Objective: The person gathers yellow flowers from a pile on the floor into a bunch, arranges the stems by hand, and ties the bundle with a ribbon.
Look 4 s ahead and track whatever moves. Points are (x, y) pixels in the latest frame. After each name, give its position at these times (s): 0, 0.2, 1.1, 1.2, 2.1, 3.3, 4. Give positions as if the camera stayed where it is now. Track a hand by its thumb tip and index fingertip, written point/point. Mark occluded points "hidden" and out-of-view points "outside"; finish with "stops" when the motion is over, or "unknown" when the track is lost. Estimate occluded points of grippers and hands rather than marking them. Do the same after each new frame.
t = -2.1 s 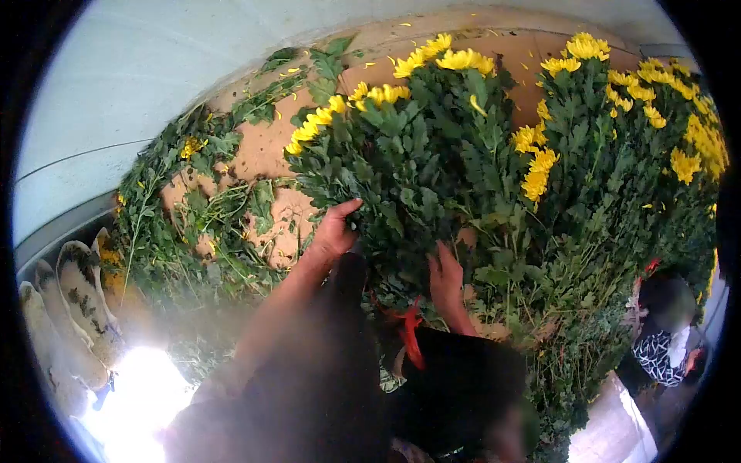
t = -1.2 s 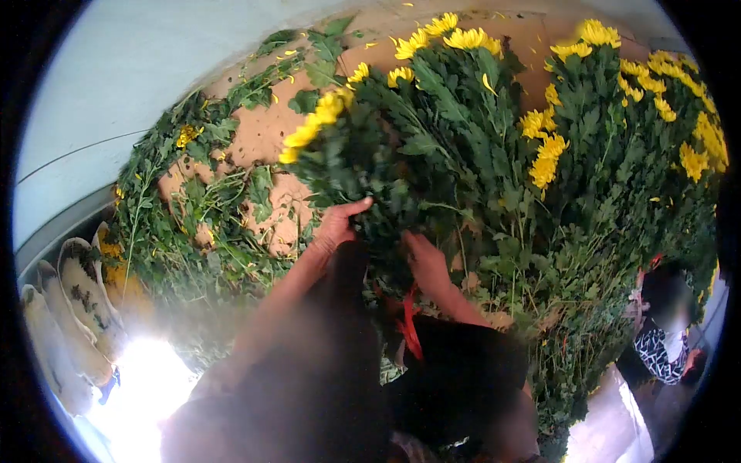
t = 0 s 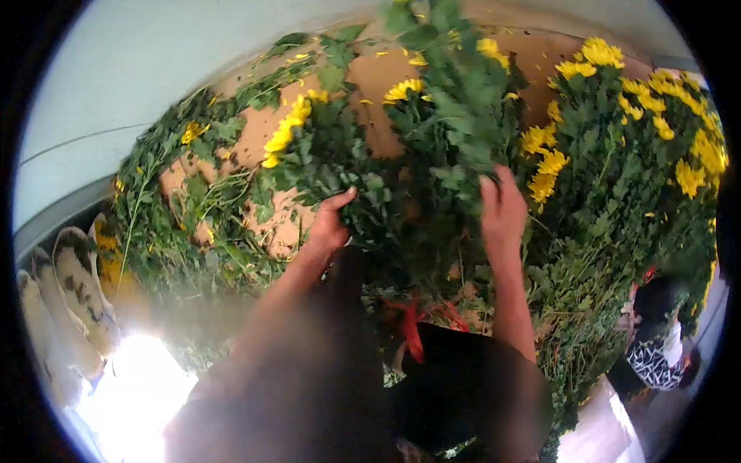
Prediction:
bunch of yellow chrysanthemums: (330, 171) (342, 158) (363, 173) (372, 172) (350, 184) (329, 182) (334, 178)
yellow chrysanthemum stem: (463, 98) (382, 173) hidden hidden hidden hidden hidden
yellow chrysanthemum stem: hidden hidden (478, 131) (478, 131) (437, 163) (421, 157) (421, 157)
yellow chrysanthemum stem: hidden hidden hidden hidden hidden (494, 127) (475, 142)
left hand: (353, 190)/(361, 185) (353, 178)/(366, 173) (366, 194)/(377, 184) (377, 217)/(381, 201) (349, 200)/(353, 189) (324, 209)/(327, 196) (325, 211)/(325, 189)
right hand: (481, 181)/(484, 170) (446, 244)/(445, 230) (425, 241)/(431, 234) (421, 251)/(422, 237) (440, 222)/(440, 206) (442, 210)/(457, 186) (470, 214)/(484, 196)

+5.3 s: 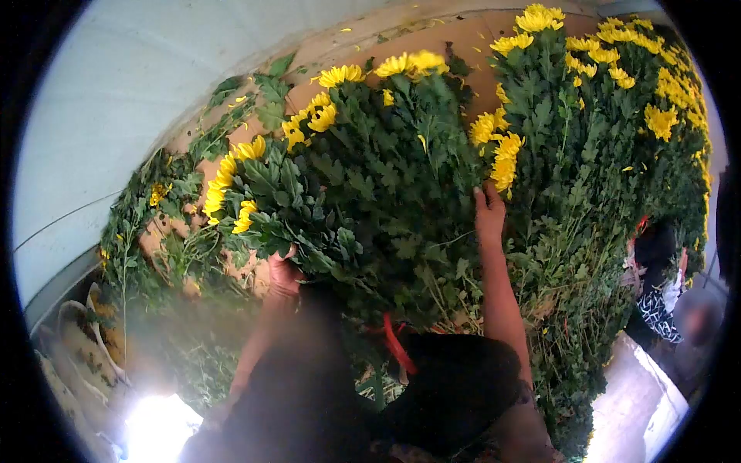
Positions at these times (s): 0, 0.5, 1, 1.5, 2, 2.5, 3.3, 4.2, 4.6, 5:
bunch of yellow chrysanthemums: (289, 213) (295, 211) (286, 224) (281, 232) (289, 209) (315, 198) (304, 197) (297, 204) stops
yellow chrysanthemum stem: (449, 137) (431, 145) (367, 199) (418, 147) (320, 229) hidden hidden hidden hidden hidden
yellow chrysanthemum stem: hidden hidden hidden hidden hidden (538, 88) (552, 114) (412, 183) stops
yellow chrysanthemum stem: hidden hidden hidden hidden hidden hidden (519, 116) (528, 126) (422, 156) (438, 144)
left hand: (291, 247)/(290, 227) (298, 242)/(298, 230) (291, 243)/(294, 232) (279, 255)/(282, 235) (302, 225)/(313, 209) (320, 229)/(319, 205) (312, 229)/(313, 216) (306, 228)/(314, 216) (307, 224)/(312, 220) (302, 227)/(307, 223)
right hand: (477, 187)/(483, 182) (468, 207)/(473, 199) (425, 251)/(426, 234) (444, 217)/(450, 200) (405, 278)/(389, 247) (403, 273)/(389, 248) (538, 193)/(564, 171) (531, 191)/(554, 181) (493, 210)/(510, 192) (569, 162)/(596, 157)

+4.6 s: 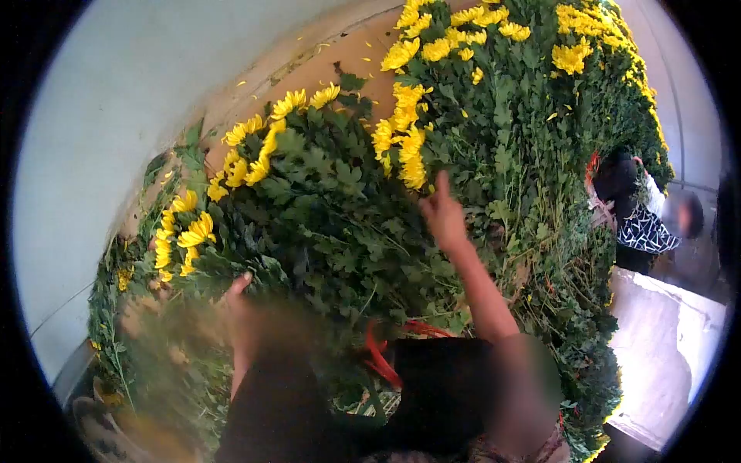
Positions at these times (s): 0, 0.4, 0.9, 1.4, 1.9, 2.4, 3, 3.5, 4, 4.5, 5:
yellow chrysanthemum stem: (336, 179) (344, 164) (344, 164) (344, 164) hidden hidden hidden hidden hidden hidden hidden
yellow chrysanthemum stem: hidden hidden (467, 133) (437, 133) (355, 227) (368, 204) stops
yellow chrysanthemum stems: hidden hidden hidden hidden (451, 182) (453, 158) (488, 166) (464, 182) (486, 163) (456, 216) (480, 203)
left hand: (243, 274)/(250, 269) (243, 277)/(249, 273) (251, 284)/(245, 274) (242, 275)/(249, 271) (243, 270)/(251, 262) (244, 272)/(249, 262) (244, 273)/(244, 253) (245, 271)/(246, 251) (244, 273)/(245, 252) (243, 274)/(245, 254) (248, 274)/(251, 260)
right hand: (415, 208)/(426, 185) (481, 134)/(505, 119) (491, 149)/(509, 137) (471, 175)/(477, 166) (414, 239)/(417, 208) (480, 181)/(485, 148) (503, 179)/(511, 151) (490, 205)/(496, 187) (497, 151)/(500, 141) (465, 209)/(462, 184) (491, 203)/(486, 179)

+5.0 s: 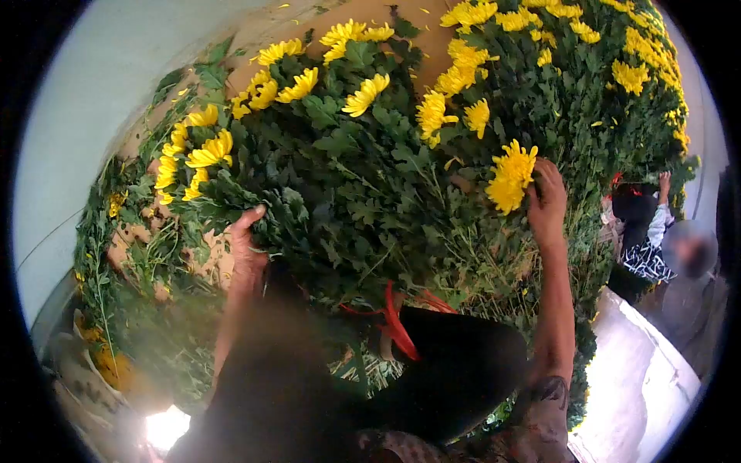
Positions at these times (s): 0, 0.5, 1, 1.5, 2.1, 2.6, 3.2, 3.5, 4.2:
bunch of yellow chrysanthemums: (243, 194) (244, 197) (237, 185) (259, 183) (274, 192) (259, 216) (220, 231) stops
yellow chrysanthemum stems: (521, 185) (244, 194) (260, 173) (287, 180) hidden hidden hidden hidden hidden
yellow chrysanthemum stems: hidden hidden hidden hidden hidden hidden (314, 148) (314, 148) (305, 133)
left hand: (259, 209)/(264, 194) (255, 219)/(263, 205) (270, 208)/(269, 191) (285, 204)/(293, 192) (297, 242)/(306, 226) (270, 251)/(276, 238) (235, 251)/(252, 239) (244, 251)/(252, 241) (244, 254)/(244, 242)
right hand: (533, 188)/(535, 163) (294, 201)/(289, 124) (342, 230)/(325, 196) (340, 267)/(329, 233) (301, 222)/(307, 190) (338, 241)/(340, 202) (409, 164)/(420, 150) (340, 215)/(359, 171) (361, 190)/(391, 151)

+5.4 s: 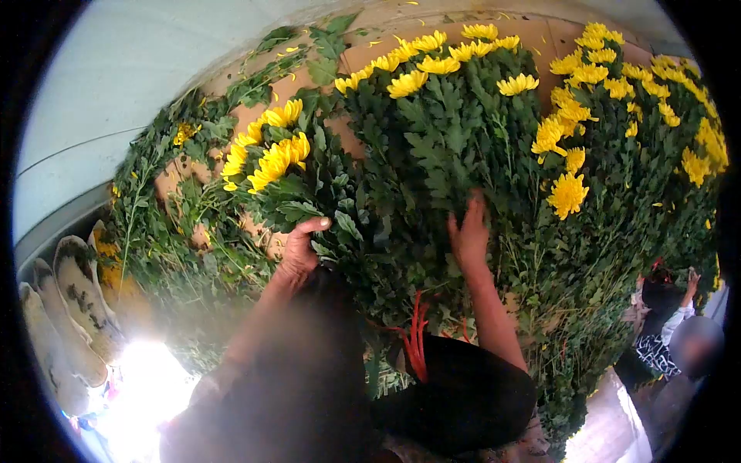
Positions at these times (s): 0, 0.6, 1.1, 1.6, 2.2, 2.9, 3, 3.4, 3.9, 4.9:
bunch of yellow chrysanthemums: (307, 189) (305, 187) (308, 187) (306, 185) (353, 141) (359, 154) (357, 147) (480, 136) hidden (430, 458)
yellow chrysanthemum stems: (442, 150) (440, 112) (419, 129) (425, 128) (520, 92) hidden hidden hidden hidden hidden
left hand: (324, 223)/(328, 212) (322, 220)/(330, 212) (323, 222)/(329, 213) (324, 221)/(331, 213) (375, 157)/(378, 153) (386, 184)/(391, 176) (379, 180)/(390, 178) (492, 196)/(501, 190) unknown
right hand: (447, 217)/(476, 189) (448, 189)/(468, 168) (439, 191)/(452, 177) (431, 208)/(456, 171) (501, 209)/(510, 192) (407, 266)/(412, 241) (406, 271)/(410, 243) (470, 306)/(490, 284) unknown

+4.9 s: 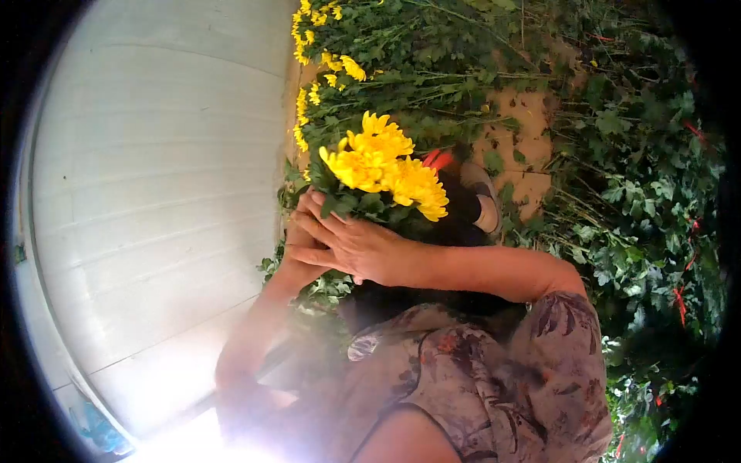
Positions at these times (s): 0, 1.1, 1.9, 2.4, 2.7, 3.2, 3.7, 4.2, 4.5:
bunch of yellow chrysanthemums: (376, 191) (373, 205) (351, 211) (381, 193) (378, 184) (369, 189) (367, 190) (381, 165) (372, 198)
left hand: (350, 254)/(328, 200) (345, 257)/(325, 232) (344, 241)/(317, 212) (338, 234)/(316, 210) (347, 249)/(323, 210) (355, 249)/(323, 202) (363, 246)/(318, 187) (359, 236)/(340, 184) (360, 268)/(319, 199)
right hand: (341, 270)/(298, 244) (406, 125)/(401, 113) (346, 226)/(315, 172) (332, 281)/(299, 264) (339, 316)/(295, 288) (402, 124)/(384, 128) (387, 126)/(371, 72) (349, 307)/(286, 249) (378, 226)/(336, 182)

